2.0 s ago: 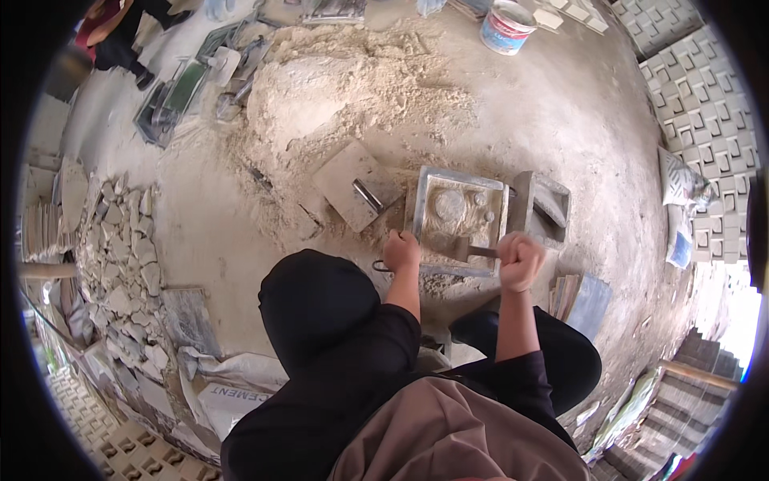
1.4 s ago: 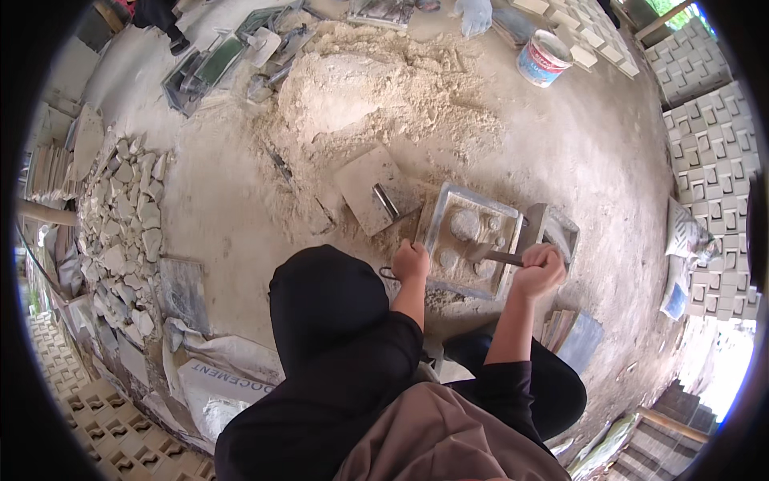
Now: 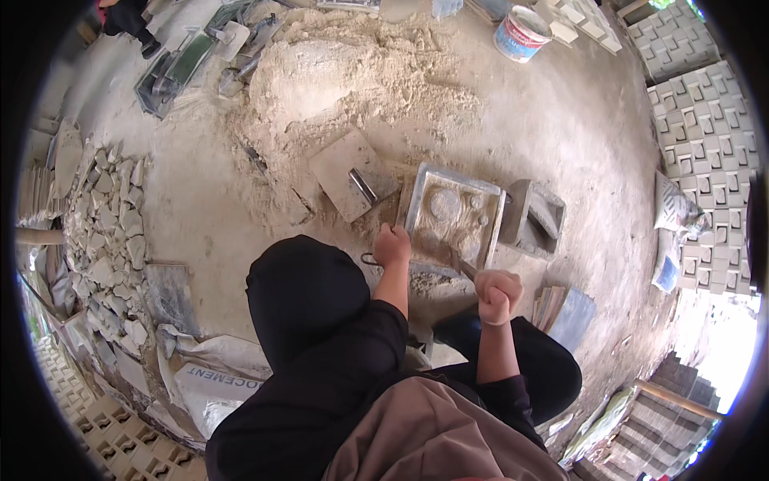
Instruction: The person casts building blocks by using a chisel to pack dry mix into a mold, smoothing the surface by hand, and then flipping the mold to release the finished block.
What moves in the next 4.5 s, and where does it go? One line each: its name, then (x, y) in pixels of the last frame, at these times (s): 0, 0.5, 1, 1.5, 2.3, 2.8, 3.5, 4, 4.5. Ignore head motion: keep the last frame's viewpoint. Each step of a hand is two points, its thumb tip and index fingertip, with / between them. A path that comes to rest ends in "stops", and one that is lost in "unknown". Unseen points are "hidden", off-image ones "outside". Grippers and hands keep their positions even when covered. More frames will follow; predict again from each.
flat metal chisel with wide blade: (461, 265) (454, 252) (464, 235) (465, 231) (446, 218) (454, 225) (460, 228) (471, 228) (481, 221)
right hand: (491, 289)/(490, 295) (492, 249)/(486, 263) (498, 245)/(499, 253) (529, 218)/(510, 239) (471, 181)/(471, 213) (504, 231)/(480, 252) (513, 223)/(492, 243) (535, 232)/(510, 246) (541, 226)/(521, 241)

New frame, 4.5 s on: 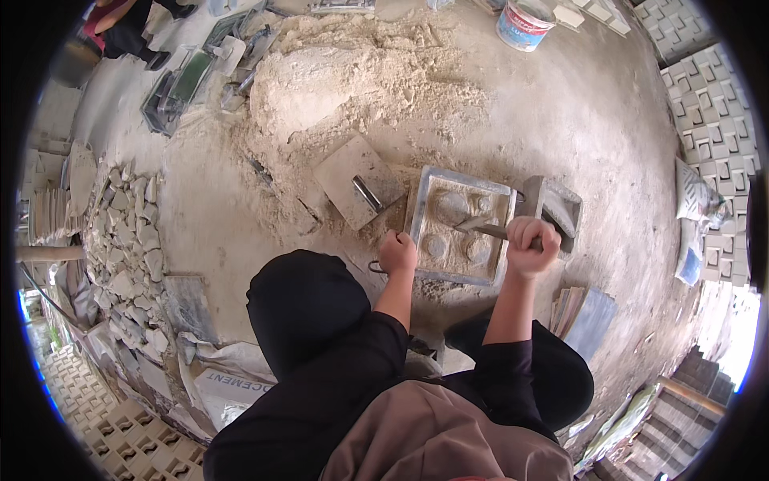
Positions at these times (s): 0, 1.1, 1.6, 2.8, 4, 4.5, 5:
flat metal chisel with wide blade: (485, 228) (496, 193) (498, 197) (497, 191) (497, 231) (505, 241) (513, 246)
right hand: (550, 232)/(529, 248) (545, 170)/(537, 196) (538, 170)/(534, 198) (528, 162)/(527, 189) (509, 219)/(508, 238) (528, 218)/(518, 239) (552, 235)/(538, 255)

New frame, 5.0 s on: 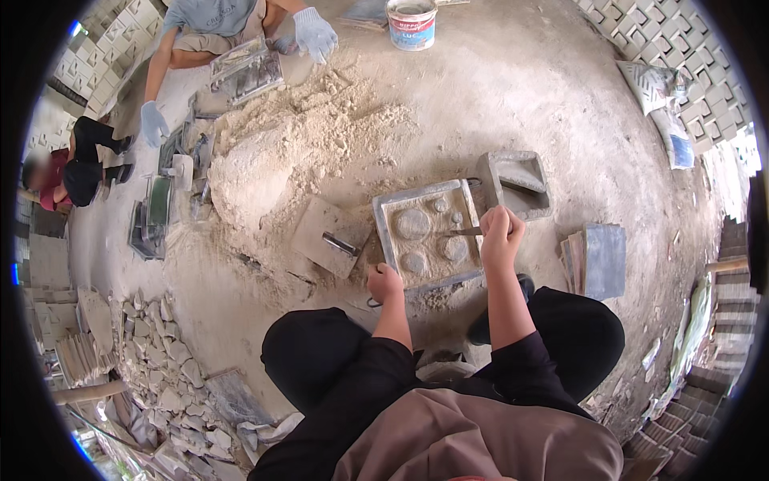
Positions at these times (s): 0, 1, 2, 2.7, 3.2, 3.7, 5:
flat metal chisel with wide blade: (466, 232) (468, 225) (463, 227) (457, 225) hidden hidden (430, 250)
right hand: (498, 203)/(494, 228) (498, 208)/(493, 227) (491, 201)/(486, 221) (480, 199)/(476, 223) (435, 187)/(441, 214) (410, 212)/(422, 231) (476, 221)/(485, 244)

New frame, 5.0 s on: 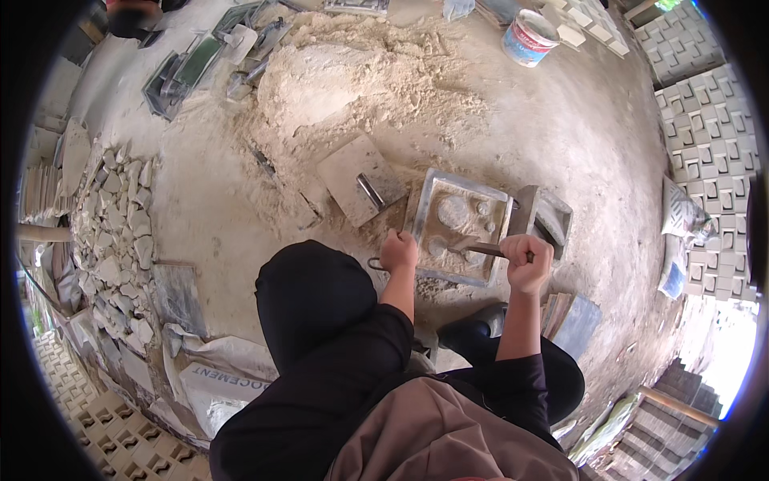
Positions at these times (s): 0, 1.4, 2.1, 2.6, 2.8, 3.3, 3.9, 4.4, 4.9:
flat metal chisel with wide blade: (478, 247) (503, 222) (518, 239) (530, 252) (529, 243) (524, 245) (536, 234) stops
right hand: (533, 244)/(527, 267) (547, 197)/(541, 221) (502, 228)/(512, 238) (568, 208)/(560, 236) (571, 217)/(557, 241) (556, 226)/(543, 248) (549, 215)/(552, 232) (585, 226)/(573, 247) (568, 223)/(561, 247)

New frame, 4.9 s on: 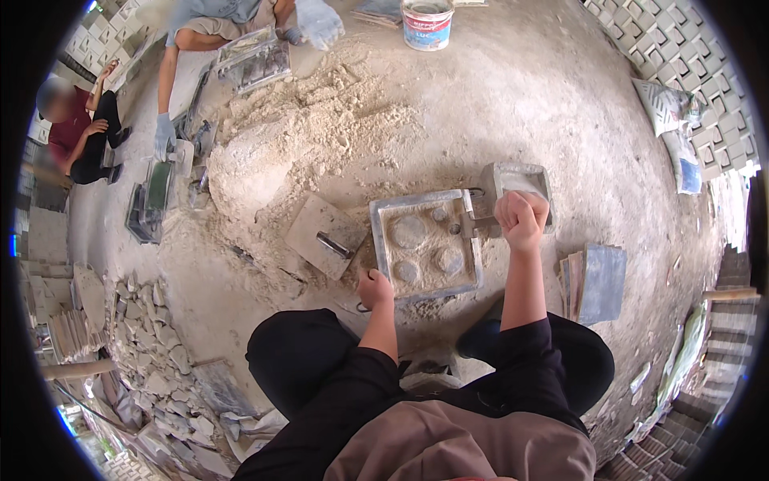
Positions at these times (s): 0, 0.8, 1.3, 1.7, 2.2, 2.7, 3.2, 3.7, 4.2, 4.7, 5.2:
flat metal chisel with wide blade: (483, 222) (469, 196) (471, 191) (469, 199) (470, 221) (471, 232) (471, 244) (471, 256) (473, 227) (463, 197) (477, 202)
right hand: (512, 193)/(517, 221) (482, 131)/(500, 161) (484, 134)/(488, 166) (472, 144)/(475, 172) (477, 164)/(479, 190) (451, 154)/(459, 176) (459, 178)/(468, 201) (492, 227)/(494, 258) (491, 181)/(493, 210) (471, 143)/(478, 173) (486, 147)/(489, 178)

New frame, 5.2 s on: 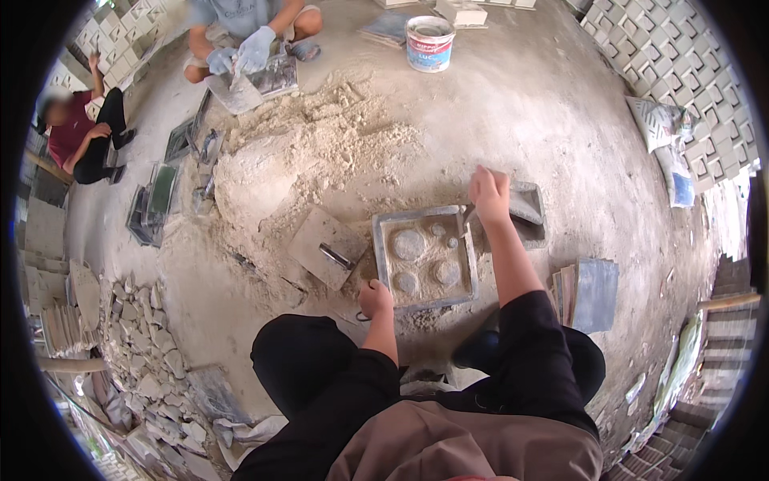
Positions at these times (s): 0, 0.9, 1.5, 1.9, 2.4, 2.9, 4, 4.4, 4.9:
flat metal chisel with wide blade: (469, 216) (629, 164) (615, 170) (581, 164) (526, 168) (525, 220) (438, 276) (430, 275) (424, 290)
left hand: (372, 283)/(373, 286) (472, 272)/(469, 243) (460, 246)/(448, 218) (411, 246)/(388, 226) (400, 248)/(383, 227) (409, 277)/(385, 255) (394, 298)/(393, 295) (384, 296)/(374, 288) (390, 298)/(369, 288)
right hand: (478, 166)/(480, 194) (674, 108)/(665, 137) (657, 110)/(651, 140) (593, 77)/(600, 118) (529, 83)/(548, 124) (518, 144)/(542, 177) (469, 241)/(463, 271) (481, 244)/(476, 273) (470, 275)/(470, 299)

